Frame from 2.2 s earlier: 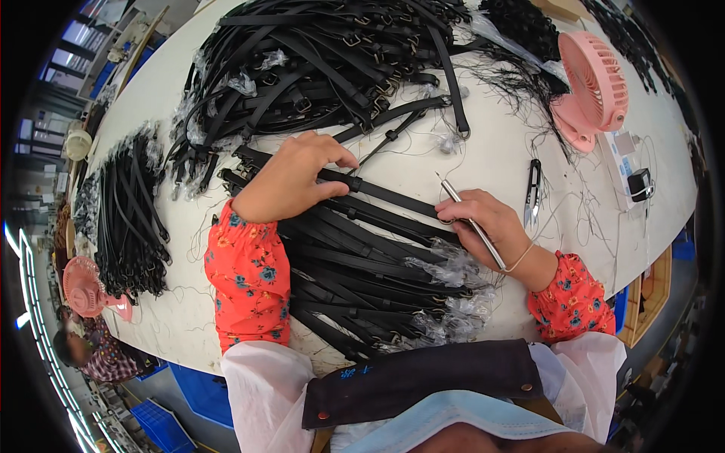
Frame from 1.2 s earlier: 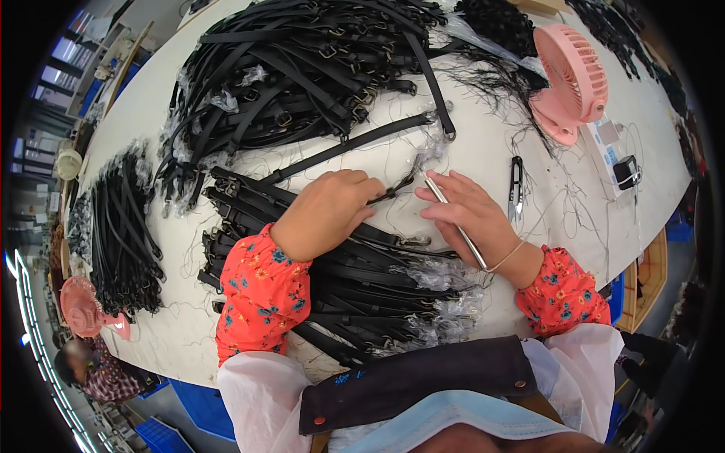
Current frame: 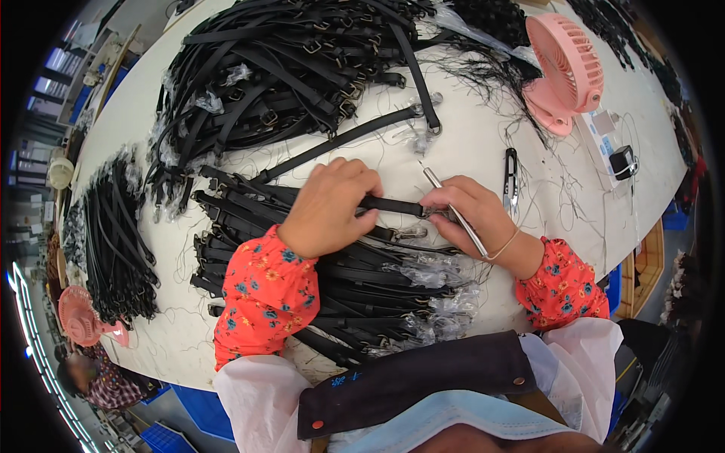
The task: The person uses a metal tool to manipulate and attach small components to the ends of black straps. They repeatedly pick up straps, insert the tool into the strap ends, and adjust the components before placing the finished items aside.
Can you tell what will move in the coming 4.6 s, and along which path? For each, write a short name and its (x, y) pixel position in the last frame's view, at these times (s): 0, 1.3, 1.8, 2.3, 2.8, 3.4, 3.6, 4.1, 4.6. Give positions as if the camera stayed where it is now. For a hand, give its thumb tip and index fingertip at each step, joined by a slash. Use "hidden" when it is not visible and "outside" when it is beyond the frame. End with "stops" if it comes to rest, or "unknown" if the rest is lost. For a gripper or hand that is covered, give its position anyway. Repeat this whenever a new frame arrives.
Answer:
silver pen-shaped metal tool: (455, 212) (455, 213) (469, 197) (466, 201) (464, 201) (466, 200) (465, 205) (465, 201) (459, 210)
black strap with clasp: (374, 203) (385, 214) (383, 199) (413, 205) (415, 207) (414, 205) (414, 207) (413, 205) (418, 211)
left hand: (370, 213)/(376, 193) (402, 223)/(408, 207) (374, 179)/(378, 165) (398, 214)/(399, 205) (402, 210)/(399, 203) (398, 213)/(401, 203) (397, 215)/(399, 208) (400, 214)/(403, 201) (399, 217)/(403, 211)
right hand: (439, 218)/(430, 205) (437, 223)/(427, 206) (443, 203)/(436, 186) (441, 206)/(434, 190) (439, 207)/(432, 191) (440, 204)/(433, 189) (438, 209)/(432, 195) (439, 204)/(434, 189) (436, 211)/(431, 200)

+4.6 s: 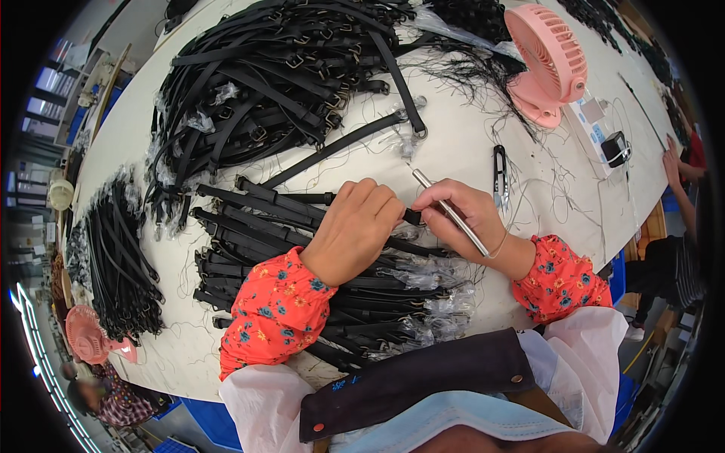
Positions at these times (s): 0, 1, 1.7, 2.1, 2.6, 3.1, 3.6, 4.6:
silver pen-shaped metal tool: (450, 212) (444, 215) (463, 188) (457, 192) (456, 191) (456, 191) (457, 191) (460, 185)
right hand: (427, 214)/(421, 204) (426, 213)/(418, 204) (447, 194)/(429, 206) (438, 197)/(422, 210) (436, 197)/(421, 210) (436, 197)/(421, 210) (436, 198)/(420, 211) (443, 191)/(425, 200)

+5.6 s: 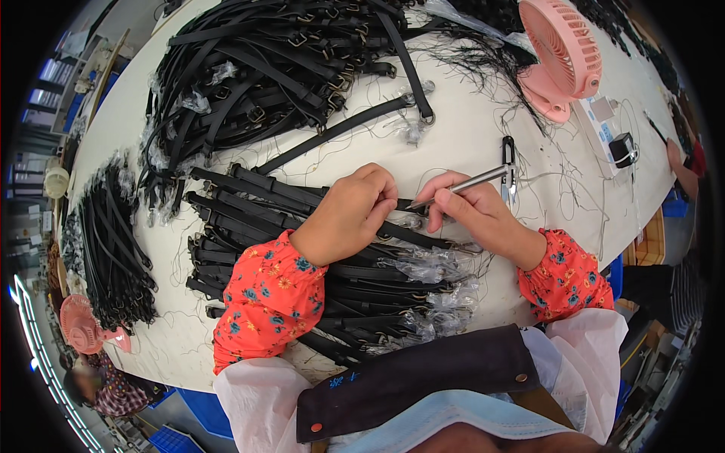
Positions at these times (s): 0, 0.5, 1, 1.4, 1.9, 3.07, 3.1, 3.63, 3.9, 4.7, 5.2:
silver pen-shaped metal tool: (463, 186) (458, 191) (458, 191) (459, 191) (446, 204) (472, 180) (472, 180) (458, 198) (459, 201) (456, 207) (457, 199)
black strap with clasp: (403, 205) (402, 204) (402, 204) (401, 204) (399, 202) (405, 202) (406, 204) (386, 205) (414, 206) (418, 218) (412, 209)
left hand: (388, 204)/(389, 197) (387, 201)/(388, 195) (388, 202)/(388, 195) (387, 200)/(387, 194) (386, 194)/(384, 178) (395, 202)/(392, 191) (396, 203)/(392, 192) (403, 211)/(403, 196) (396, 210)/(403, 194) (402, 218)/(403, 214) (397, 210)/(401, 200)

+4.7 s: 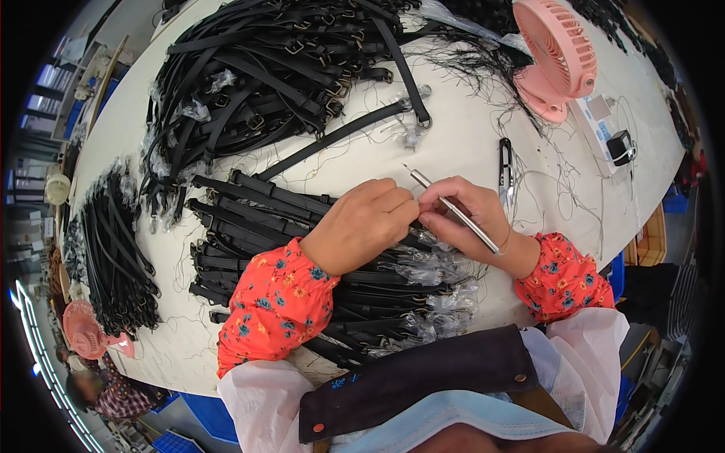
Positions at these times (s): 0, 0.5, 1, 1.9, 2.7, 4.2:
silver pen-shaped metal tool: (453, 211) (455, 202) (458, 196) (469, 176) (462, 192) (466, 186)
black strap with clasp: (416, 222) (411, 213) (412, 214) (413, 214) (401, 213) (408, 194)
left hand: (401, 222)/(402, 218) (395, 214)/(399, 204) (400, 205)/(400, 202) unknown
right hand: (424, 219)/(424, 199) (427, 209)/(424, 187) (437, 192)/(430, 175) (450, 173)/(434, 194) (439, 194)/(430, 188) (437, 197)/(435, 172)

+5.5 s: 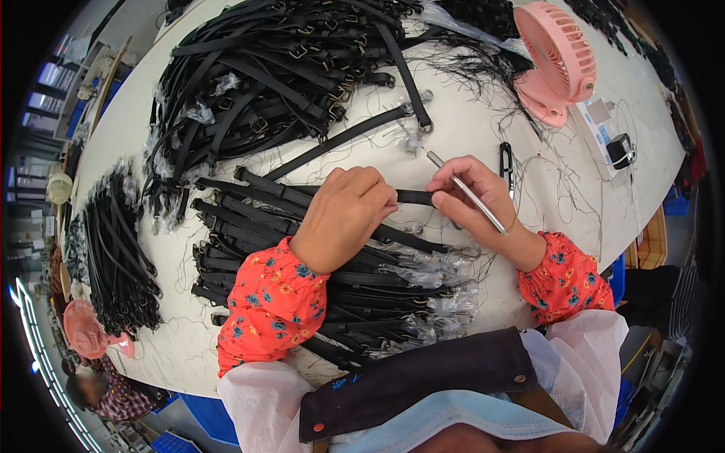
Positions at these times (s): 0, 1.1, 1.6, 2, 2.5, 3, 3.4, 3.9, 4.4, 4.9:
silver pen-shaped metal tool: (466, 191) (464, 194) (464, 192) (465, 192) (464, 196) (467, 193) (461, 201) (480, 185) (480, 181) (468, 192)
black strap with clasp: (406, 197) (415, 200) (358, 195) (387, 197) (414, 203) (393, 198) (386, 206) (396, 215) (413, 212) (409, 212)
left hand: (388, 208)/(387, 198) (395, 206)/(401, 195) (335, 150)/(332, 144) (394, 212)/(397, 186) (393, 201)/(394, 195) (389, 198)/(392, 183) (387, 220)/(387, 200) (412, 224)/(414, 207) (403, 205)/(400, 202) (398, 204)/(392, 204)
right hand: (439, 201)/(437, 178) (437, 204)/(435, 181) (437, 202)/(435, 181) (439, 201)/(436, 178) (437, 206)/(433, 183) (438, 203)/(438, 180) (439, 201)/(434, 188) (465, 177)/(440, 157) (468, 176)/(438, 193) (441, 195)/(424, 211)

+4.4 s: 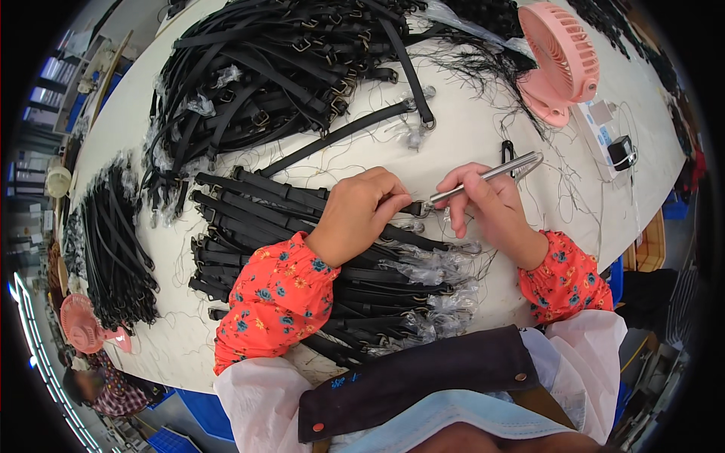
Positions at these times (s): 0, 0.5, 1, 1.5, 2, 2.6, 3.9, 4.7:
silver pen-shaped metal tool: (481, 178) (469, 189) (466, 190) (468, 186) (468, 186) (473, 185) (454, 198) (475, 181)
black strap with clasp: (413, 207) (408, 207) (409, 206) (410, 206) (412, 205) (401, 208) (394, 220) (394, 220)
black strap with clasp: (334, 136) (334, 136) (334, 136) (334, 136) (334, 136) (334, 136) (379, 195) (412, 199)
left hand: (404, 200)/(400, 197) (398, 199)/(392, 200) (399, 199)/(393, 201) (398, 206)/(391, 204) (397, 206)/(392, 205) (389, 203)/(388, 199) (382, 209)/(389, 185) (400, 197)/(397, 192)
right hand: (470, 172)/(439, 189) (443, 191)/(424, 207) (440, 193)/(423, 207) (444, 187)/(425, 199) (442, 187)/(425, 199) (449, 185)/(428, 188) (440, 200)/(432, 189) (454, 184)/(431, 186)

